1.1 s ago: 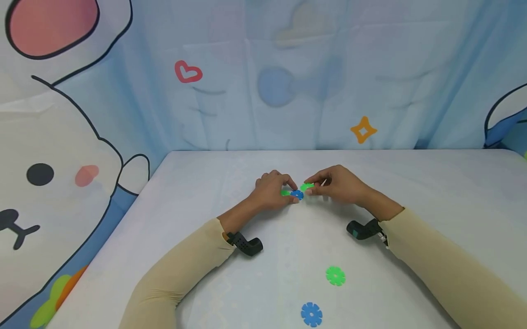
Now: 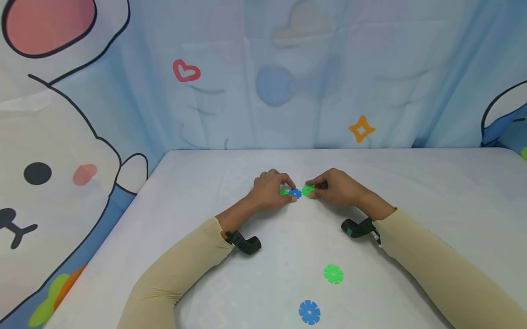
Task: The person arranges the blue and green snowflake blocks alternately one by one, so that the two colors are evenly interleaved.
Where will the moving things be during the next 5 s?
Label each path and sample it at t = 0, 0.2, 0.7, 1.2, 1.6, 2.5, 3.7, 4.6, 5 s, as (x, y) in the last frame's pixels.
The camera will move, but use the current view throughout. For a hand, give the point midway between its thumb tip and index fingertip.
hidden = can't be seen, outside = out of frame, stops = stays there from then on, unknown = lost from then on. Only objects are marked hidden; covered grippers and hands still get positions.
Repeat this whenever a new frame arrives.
right hand: (321, 189) (321, 189) (321, 191) (322, 192) (322, 192) (322, 192) (326, 198) (319, 300) (313, 311)

